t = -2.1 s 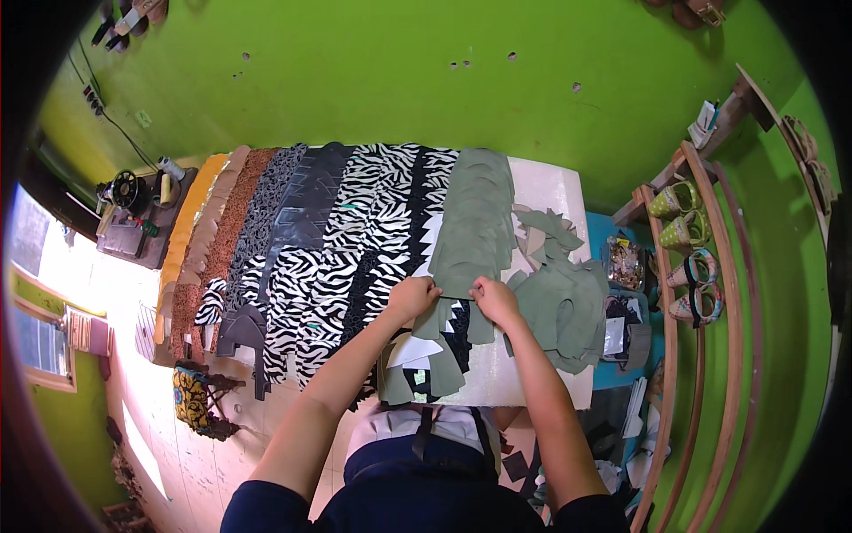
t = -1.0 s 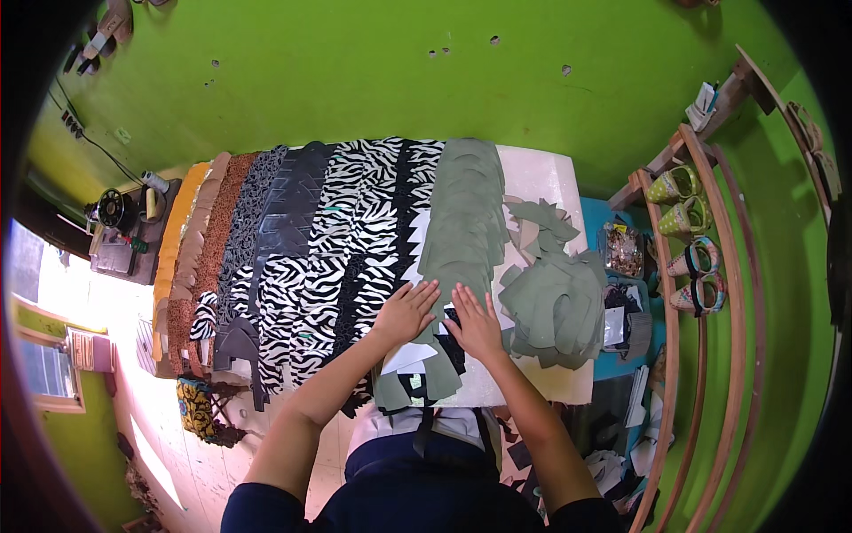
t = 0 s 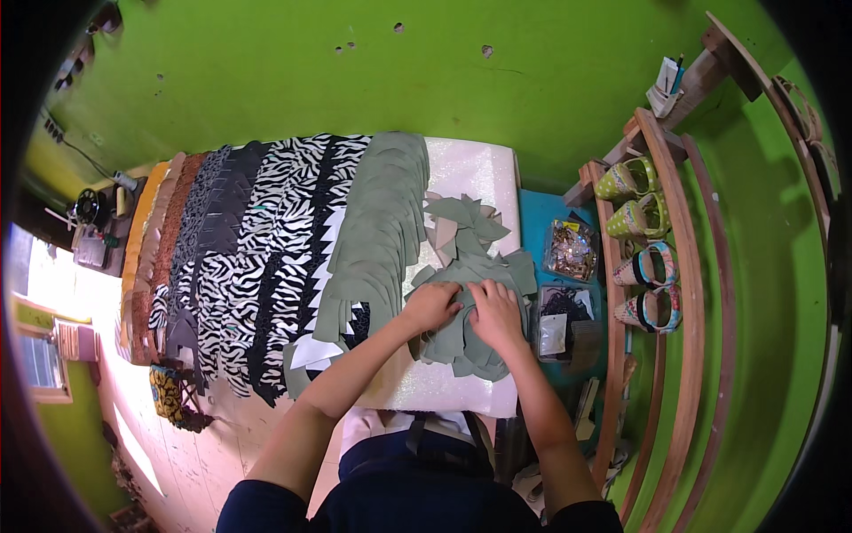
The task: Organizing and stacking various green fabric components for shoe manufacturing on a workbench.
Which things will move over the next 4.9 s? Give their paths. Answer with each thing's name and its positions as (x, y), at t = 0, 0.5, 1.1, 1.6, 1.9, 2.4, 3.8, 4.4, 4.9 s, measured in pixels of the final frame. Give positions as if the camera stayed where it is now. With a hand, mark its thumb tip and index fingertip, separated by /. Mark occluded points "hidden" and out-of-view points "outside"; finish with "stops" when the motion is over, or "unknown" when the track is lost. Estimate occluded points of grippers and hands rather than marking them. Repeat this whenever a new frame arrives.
green U-shaped fabric piece: (463, 293) (407, 293) (358, 307) (362, 308) (360, 311) (363, 291) hidden hidden hidden
green U-shaped fabric piece: hidden hidden hidden hidden hidden hidden (381, 287) (356, 312) (352, 312)
left hand: (461, 307)/(457, 289) (394, 290)/(385, 290) (338, 311)/(334, 310) (340, 313)/(337, 308) (341, 321)/(337, 303) (414, 280)/(413, 267) (364, 273)/(356, 276) (347, 319)/(338, 316) (342, 334)/(349, 324)
right hand: (478, 311)/(474, 285) (431, 306)/(432, 295) (382, 306)/(386, 299) (386, 309)/(389, 301) (383, 321)/(383, 312) (438, 266)/(434, 256) (400, 266)/(406, 258) (378, 317)/(382, 306) (363, 345)/(367, 319)

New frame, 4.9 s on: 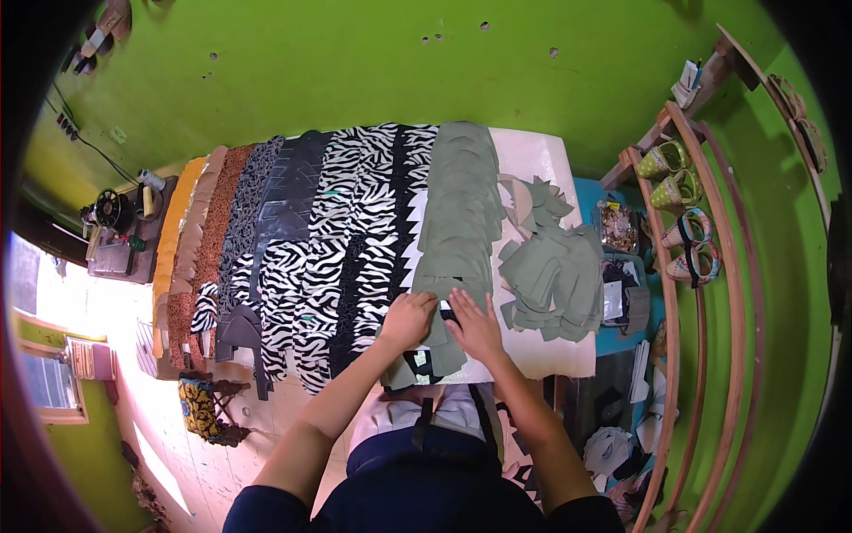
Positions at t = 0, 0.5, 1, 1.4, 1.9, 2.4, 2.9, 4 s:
green U-shaped fabric piece: (443, 288) (443, 289) (450, 288) (453, 280) (448, 277) (450, 270) (450, 270) hidden
green U-shaped fabric piece: hidden hidden hidden hidden hidden (546, 258) (556, 255) (475, 267)
left hand: (430, 313)/(436, 303) (432, 309)/(433, 302) (428, 296)/(428, 283) (432, 284)/(424, 277) (437, 300)/(436, 279) (476, 291)/(474, 279) (543, 271)/(544, 257) (454, 266)/(440, 261)
right hand: (450, 323)/(453, 296) (460, 314)/(463, 294) (473, 296)/(477, 281) (470, 287)/(478, 279) (456, 299)/(457, 280) (497, 285)/(494, 269) (560, 268)/(568, 252) (498, 267)/(499, 262)

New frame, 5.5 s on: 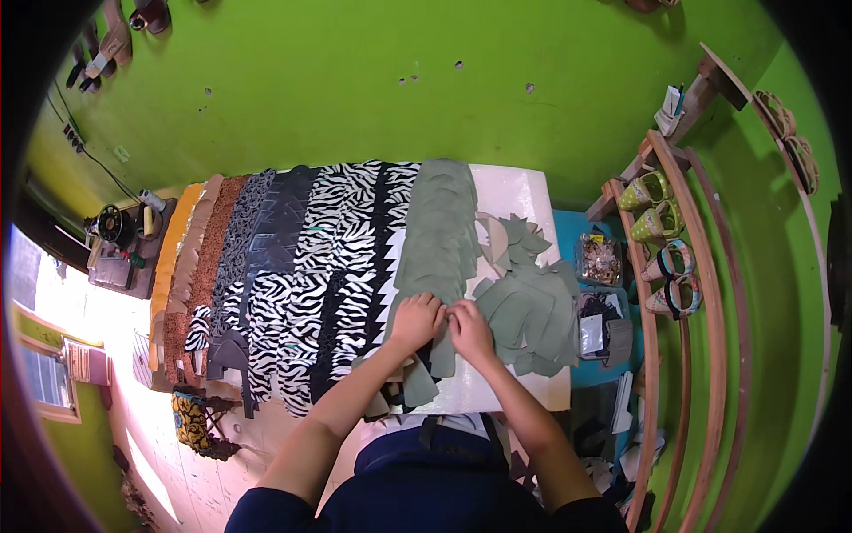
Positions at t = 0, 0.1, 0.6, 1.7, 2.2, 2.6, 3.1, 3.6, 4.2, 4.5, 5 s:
green U-shaped fabric piece: hidden hidden (501, 252) (457, 283) (430, 312) (419, 319) stops
left hand: (443, 311)/(436, 311) (465, 292)/(458, 292) (501, 255)/(495, 240) (466, 261)/(460, 266) (425, 294)/(420, 301) (406, 320)/(401, 322) (406, 323)/(400, 319) (411, 355)/(411, 330) (409, 355)/(409, 330) stops
right hand: (452, 320)/(452, 311) (485, 291)/(483, 282) (509, 254)/(508, 239) (501, 259)/(502, 245) (445, 309)/(443, 304) (437, 314)/(438, 309) (441, 332)/(435, 325) (416, 355)/(417, 330) (428, 355)/(439, 329) (427, 357)/(439, 332) (427, 362)/(442, 334)

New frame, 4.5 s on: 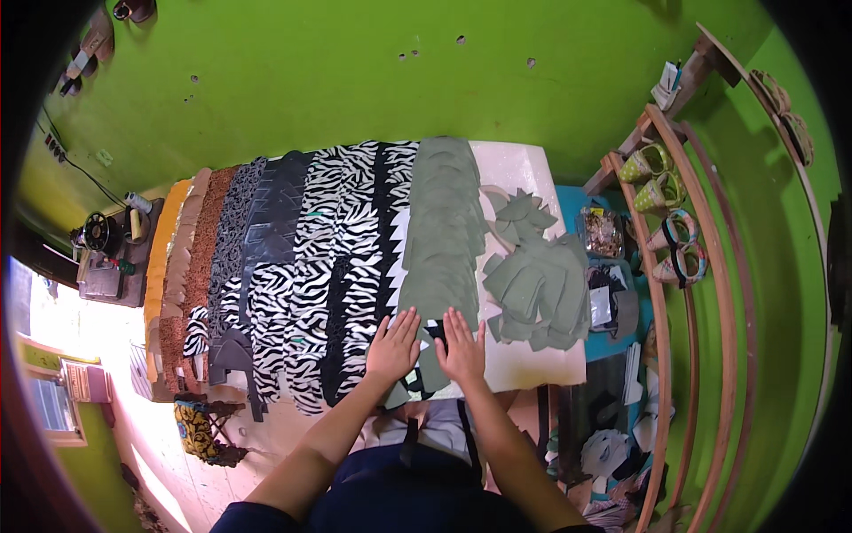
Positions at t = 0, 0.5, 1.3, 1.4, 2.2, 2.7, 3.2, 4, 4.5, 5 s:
green U-shaped fabric piece: (532, 269) (532, 269) (532, 269) (532, 269) (520, 261) (483, 292) (435, 314) (426, 312) stops
left hand: (418, 343)/(417, 317) (417, 341)/(415, 319) (486, 293)/(477, 271) (486, 292)/(477, 272) (482, 299)/(477, 296) (458, 340)/(455, 326) (408, 361)/(400, 342) (437, 375)/(440, 353) (466, 342)/(465, 326) (499, 268)/(491, 254)
right hand: (439, 341)/(449, 314) (440, 346)/(453, 316) (544, 302)/(554, 278) (545, 301)/(556, 278) (547, 286)/(551, 281) (520, 309)/(521, 302) (468, 338)/(476, 320) (451, 361)/(452, 352) (490, 320)/(487, 314) (545, 245)/(545, 234)

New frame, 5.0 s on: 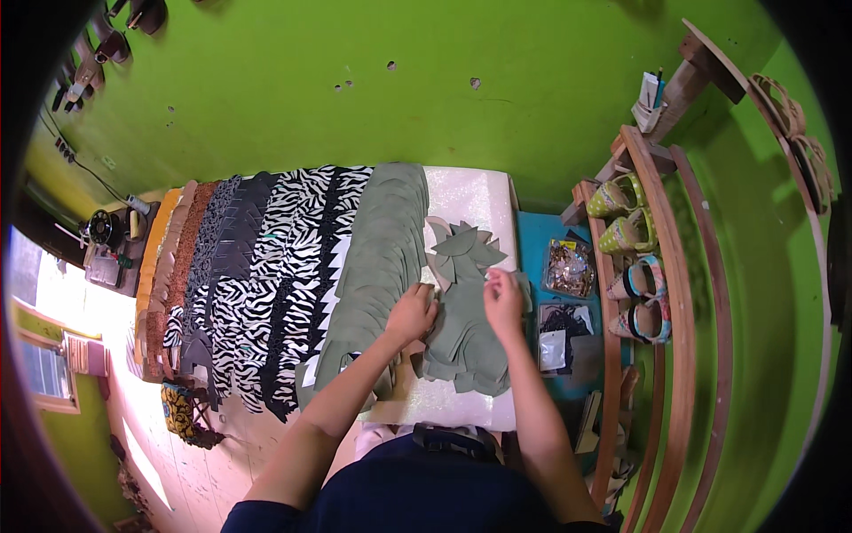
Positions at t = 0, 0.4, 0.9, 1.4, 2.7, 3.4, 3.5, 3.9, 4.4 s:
green U-shaped fabric piece: (466, 273) (460, 267) (462, 238) (436, 244) (410, 304) (343, 340) (347, 341) (356, 345) (355, 345)
small bunch of green and beige fabric pieces: (463, 249) (456, 247) (467, 217) (463, 222) stops
left hand: (434, 303)/(430, 288) (451, 277)/(434, 263) (453, 240)/(442, 220) (425, 249)/(419, 240) (413, 311)/(414, 307) (332, 345)/(336, 349) (334, 346)/(337, 350) (343, 348)/(338, 350) (345, 351)/(339, 343)
right hand: (487, 284)/(488, 272) (468, 257)/(492, 234) (470, 230)/(468, 220) (487, 218)/(493, 199) (420, 299)/(423, 292) (366, 340)/(372, 332) (370, 341)/(378, 334) (383, 348)/(393, 344) (382, 350)/(395, 342)

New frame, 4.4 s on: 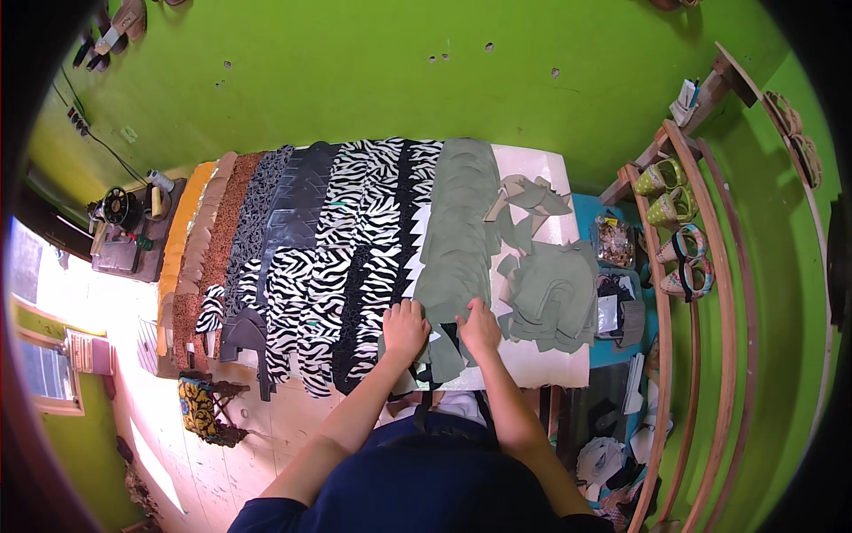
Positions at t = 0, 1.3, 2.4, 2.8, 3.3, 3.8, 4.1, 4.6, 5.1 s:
left hand: (424, 320)/(417, 312) (448, 288)/(441, 263) (421, 274)/(423, 260) (417, 315)/(416, 296) (433, 325)/(432, 306) (493, 311)/(490, 291) (522, 297)/(520, 280) (539, 285)/(536, 267) (547, 288)/(549, 276)
right hand: (459, 318)/(472, 309) (458, 284)/(467, 263) (475, 285)/(476, 268) (478, 324)/(477, 306) (481, 330)/(475, 313) (529, 299)/(525, 286) (573, 274)/(581, 263) (565, 285)/(567, 280) (573, 292)/(576, 277)

